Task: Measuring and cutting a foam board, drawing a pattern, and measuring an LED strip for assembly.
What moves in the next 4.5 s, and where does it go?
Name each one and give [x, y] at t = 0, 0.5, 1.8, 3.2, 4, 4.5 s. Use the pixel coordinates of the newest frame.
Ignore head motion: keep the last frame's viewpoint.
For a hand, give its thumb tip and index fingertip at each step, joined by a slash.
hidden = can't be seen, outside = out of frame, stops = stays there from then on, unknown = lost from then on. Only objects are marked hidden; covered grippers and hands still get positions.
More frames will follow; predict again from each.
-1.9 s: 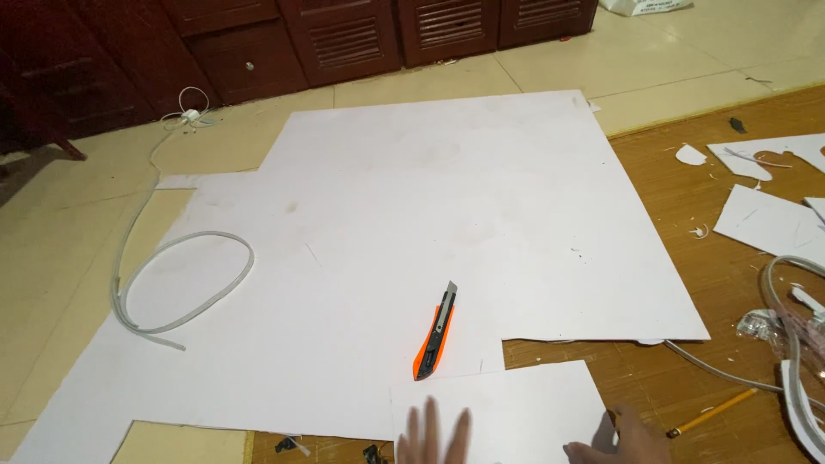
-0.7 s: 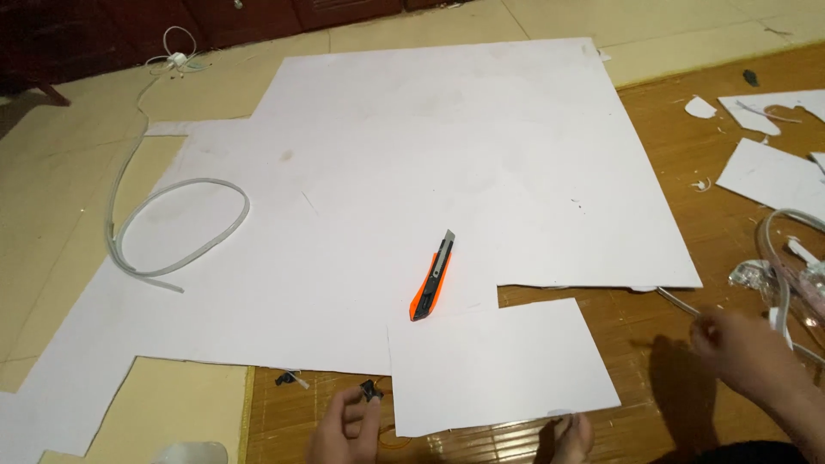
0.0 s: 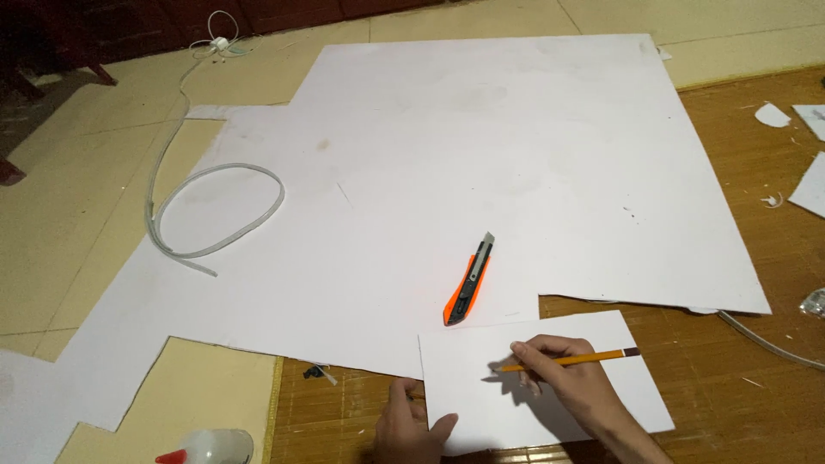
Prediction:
orange pencil: [569, 360] [542, 354] [508, 351] [502, 360] [498, 352] [488, 347]
left hand: [448, 418]/[416, 387] [485, 418]/[446, 356] [482, 416]/[439, 351] [483, 409]/[431, 347] [472, 419]/[434, 360] [471, 418]/[431, 360]
right hand: [519, 351]/[512, 371] [487, 348]/[488, 375] [462, 350]/[469, 379] [460, 366]/[451, 373] [450, 347]/[459, 377] [443, 342]/[447, 368]

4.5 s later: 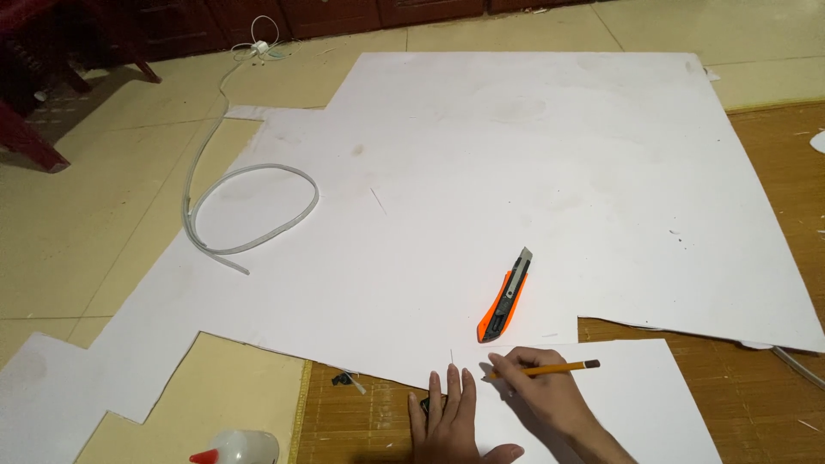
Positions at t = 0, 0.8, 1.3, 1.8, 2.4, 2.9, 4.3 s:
right hand: [492, 360]/[495, 388] [497, 357]/[499, 385] [498, 351]/[498, 383] [503, 341]/[504, 379] [505, 342]/[505, 378] [502, 341]/[495, 372] [501, 364]/[493, 374]

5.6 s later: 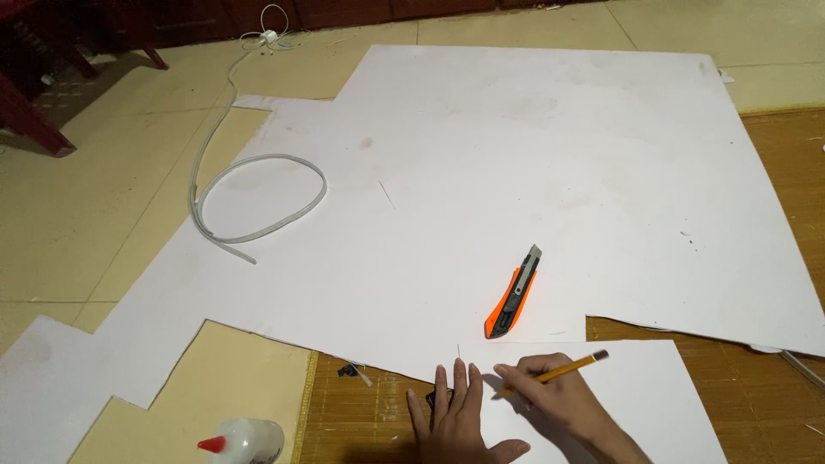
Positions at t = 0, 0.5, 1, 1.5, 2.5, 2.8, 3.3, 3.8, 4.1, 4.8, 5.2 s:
orange pencil: [552, 375] [540, 383] [540, 387] [551, 380] [547, 387] [546, 387] [545, 385] [543, 384] [540, 384] [530, 377] [532, 374]
right hand: [499, 373]/[506, 401] [487, 388]/[503, 421] [489, 392]/[496, 420] [503, 383]/[509, 411] [502, 394]/[504, 419] [501, 396]/[501, 416] [499, 390]/[508, 424] [499, 390]/[506, 419] [496, 391]/[497, 413] [483, 382]/[491, 412] [482, 377]/[486, 402]

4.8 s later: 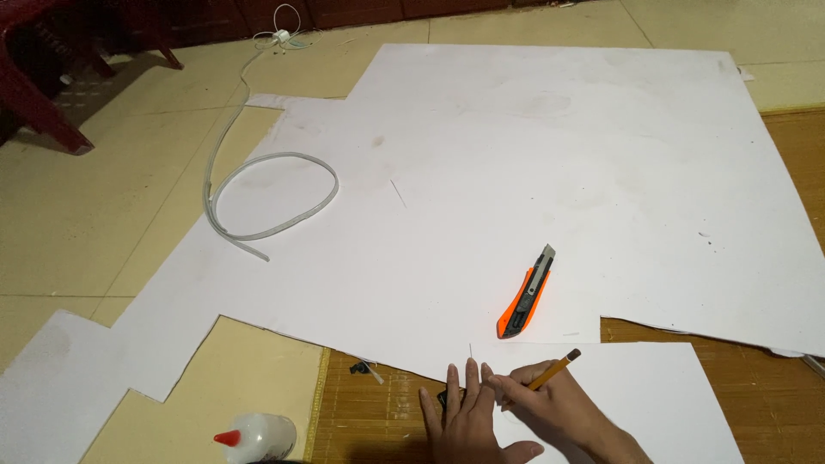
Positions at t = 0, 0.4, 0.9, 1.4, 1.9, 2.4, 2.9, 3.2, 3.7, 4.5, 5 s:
orange pencil: [541, 379] [543, 376] [548, 368] [558, 360] [577, 355] [592, 360] [599, 366] [601, 370] [604, 371] stops
right hand: [493, 383]/[502, 413] [493, 378]/[496, 404] [500, 364]/[503, 392] [513, 351]/[514, 373] [536, 343]/[532, 355] [550, 346]/[549, 375] [558, 357]/[555, 385] [560, 362]/[558, 393] [562, 366]/[559, 389] [563, 368]/[563, 403] [567, 375]/[564, 396]

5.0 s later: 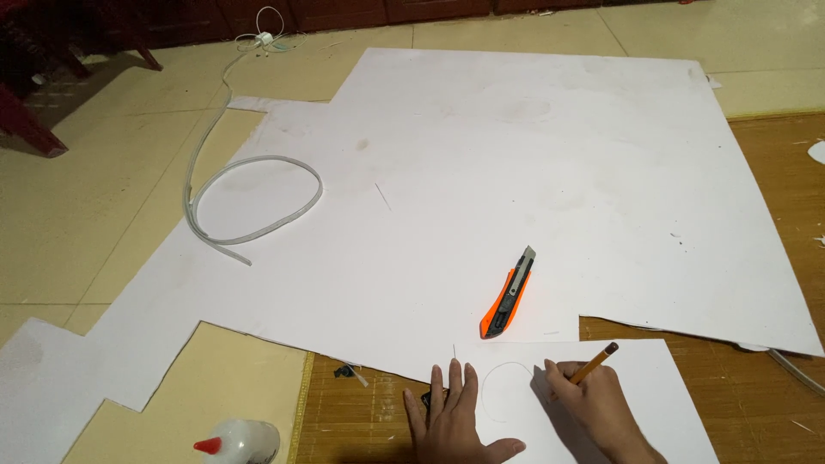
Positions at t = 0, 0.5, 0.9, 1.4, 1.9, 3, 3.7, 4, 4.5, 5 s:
orange pencil: [586, 370] [590, 371] [600, 368] [608, 358] [613, 348] [628, 349] [639, 349] [643, 348] [652, 352] [659, 354]
right hand: [549, 370]/[546, 391] [555, 375]/[557, 405] [566, 369]/[569, 388] [578, 359]/[581, 372] [579, 346]/[579, 373] [592, 335]/[584, 362] [604, 334]/[598, 366] [610, 334]/[600, 361] [620, 337]/[614, 352] [626, 340]/[611, 370]

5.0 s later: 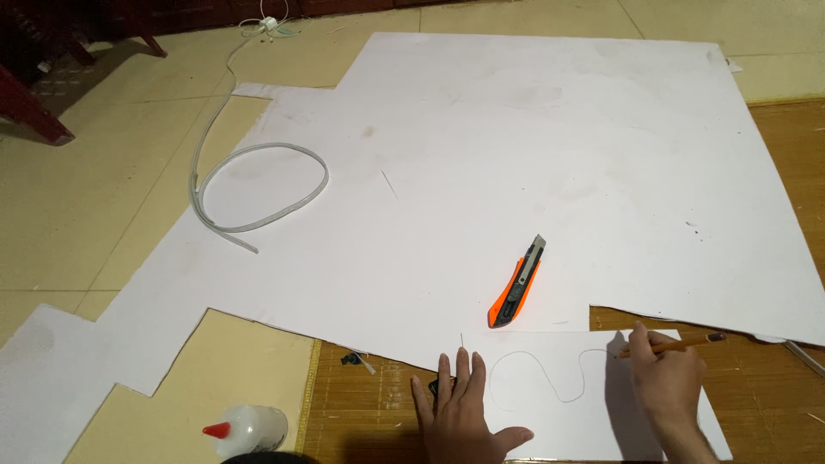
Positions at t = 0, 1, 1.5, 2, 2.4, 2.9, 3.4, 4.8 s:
orange pencil: [673, 345] [677, 352] [676, 359] [676, 363] [676, 369] [677, 378] [686, 382] [741, 379]
right hand: [639, 331]/[622, 362] [641, 348]/[638, 360] [641, 354]/[637, 369] [641, 363]/[639, 379] [643, 369]/[637, 390] [648, 383]/[641, 401] [660, 392]/[660, 411] [713, 388]/[711, 405]

